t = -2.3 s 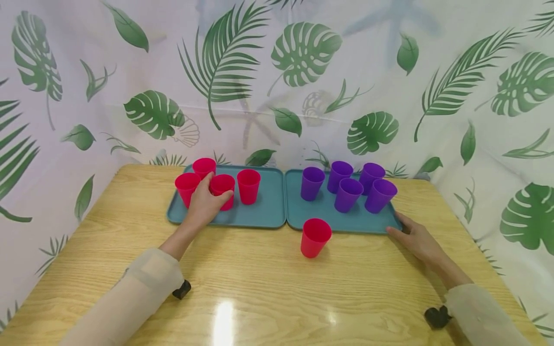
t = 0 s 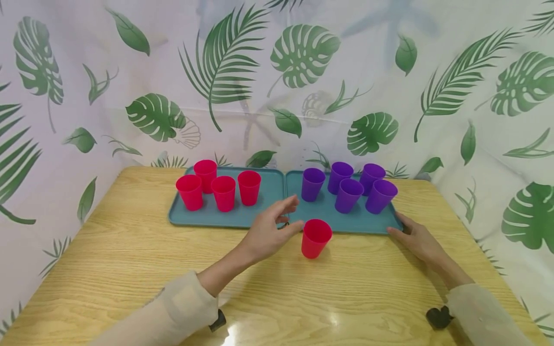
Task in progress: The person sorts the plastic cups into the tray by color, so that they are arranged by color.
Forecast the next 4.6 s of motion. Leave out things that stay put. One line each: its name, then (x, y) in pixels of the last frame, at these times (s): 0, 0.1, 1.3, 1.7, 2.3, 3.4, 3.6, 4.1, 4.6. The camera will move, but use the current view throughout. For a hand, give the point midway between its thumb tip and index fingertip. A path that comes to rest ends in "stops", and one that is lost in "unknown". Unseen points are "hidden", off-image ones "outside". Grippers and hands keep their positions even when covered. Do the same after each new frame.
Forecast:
red plastic cup: (316, 238) (316, 238) (316, 238) (317, 240) (309, 220) (276, 193) (274, 196) stops
left hand: (307, 206) (308, 208) (321, 224) (325, 228) (316, 210) (285, 182) (283, 185) (279, 189) (279, 194)

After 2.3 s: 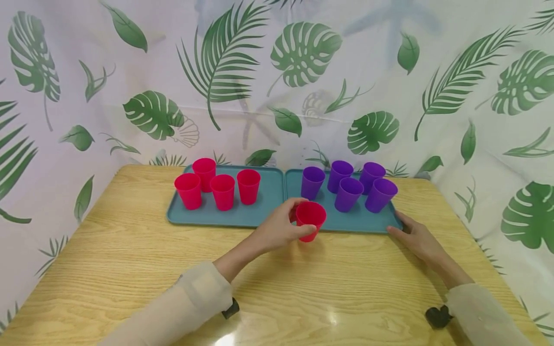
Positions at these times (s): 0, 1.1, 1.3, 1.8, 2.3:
red plastic cup: (309, 220) (276, 193) (273, 196) stops
left hand: (317, 211) (285, 182) (283, 185) (280, 189) (279, 194)

